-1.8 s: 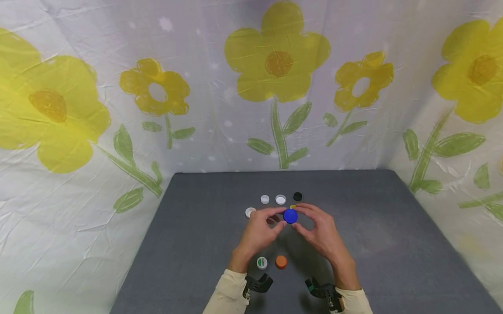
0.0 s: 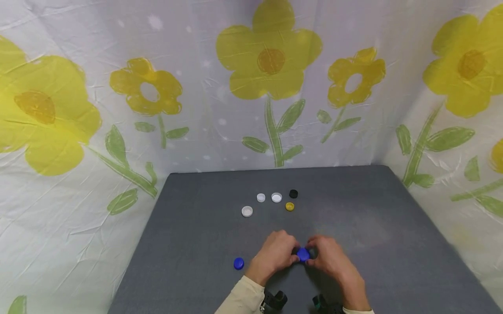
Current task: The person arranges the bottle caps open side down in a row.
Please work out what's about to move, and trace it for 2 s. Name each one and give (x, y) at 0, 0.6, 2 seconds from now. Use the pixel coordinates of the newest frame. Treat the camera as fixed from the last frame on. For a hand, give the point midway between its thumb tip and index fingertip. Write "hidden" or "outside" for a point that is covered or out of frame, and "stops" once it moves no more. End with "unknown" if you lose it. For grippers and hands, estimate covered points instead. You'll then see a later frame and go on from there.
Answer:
left hand: (294, 255) (292, 253) (237, 207)
right hand: (301, 257) (301, 258) (253, 206)

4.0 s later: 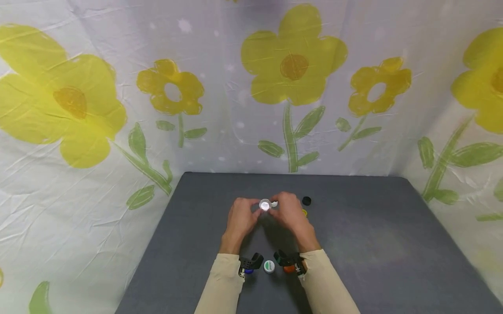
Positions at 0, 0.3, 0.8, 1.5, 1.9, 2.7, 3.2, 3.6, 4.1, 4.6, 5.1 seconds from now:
large white bottle cap: (265, 205) (268, 204) (272, 208) (274, 217) (275, 218) (276, 216) (276, 213) (274, 214) (274, 213) (269, 215) (255, 224)
left hand: (257, 205) (261, 205) (264, 209) (266, 219) (267, 220) (268, 216) (267, 215) (266, 216) (266, 215) (262, 217) (248, 226)
right hand: (264, 206) (267, 205) (271, 209) (274, 219) (274, 220) (276, 217) (276, 213) (273, 216) (273, 215) (267, 217) (253, 225)

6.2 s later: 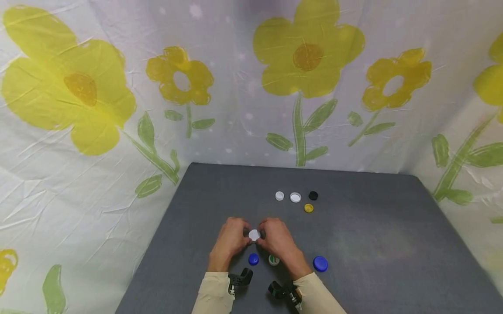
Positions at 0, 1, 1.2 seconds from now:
left hand: (247, 235) (261, 202) (265, 198)
right hand: (253, 235) (273, 205) (277, 198)

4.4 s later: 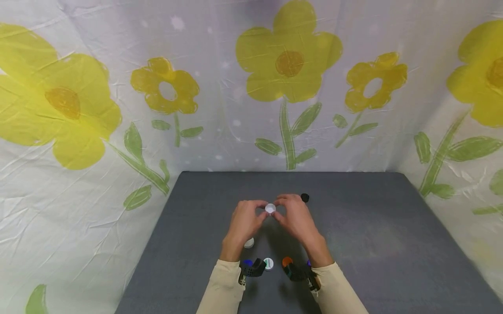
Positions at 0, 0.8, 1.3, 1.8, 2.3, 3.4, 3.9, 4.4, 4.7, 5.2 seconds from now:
small white bottle cap: (270, 208) (272, 219) (273, 217) (272, 214) (270, 219) (269, 218) (266, 226) (266, 234) (266, 237) (267, 239)
left hand: (264, 209) (264, 219) (266, 218) (265, 216) (263, 218) (263, 220) (260, 227) (260, 234) (259, 237) (259, 239)
right hand: (268, 209) (270, 220) (270, 218) (273, 215) (270, 218) (266, 220) (264, 228) (264, 235) (265, 238) (265, 239)

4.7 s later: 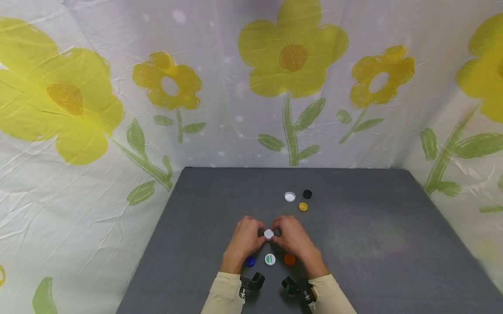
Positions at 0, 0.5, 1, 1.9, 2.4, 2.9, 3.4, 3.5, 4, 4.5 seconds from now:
left hand: (261, 233) (262, 235) (266, 218) (293, 204) (295, 207) (296, 208) (296, 207) (296, 207) (296, 203) (293, 201)
right hand: (267, 234) (267, 236) (275, 221) (302, 203) (303, 206) (301, 207) (301, 206) (301, 206) (299, 203) (295, 202)

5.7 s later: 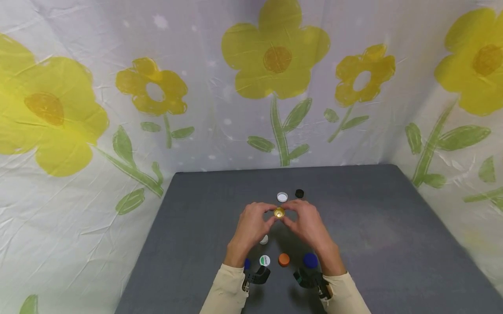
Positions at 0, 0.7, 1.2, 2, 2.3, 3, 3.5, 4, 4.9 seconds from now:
yellow bottle cap: (279, 213) (280, 212) (280, 210) (277, 209) (279, 207) (280, 216) (280, 225) (279, 230) (280, 235)
left hand: (272, 214) (274, 212) (274, 211) (271, 209) (271, 206) (274, 217) (274, 224) (274, 229) (274, 233)
right hand: (276, 214) (277, 213) (276, 210) (274, 209) (275, 208) (276, 217) (277, 224) (277, 229) (277, 235)

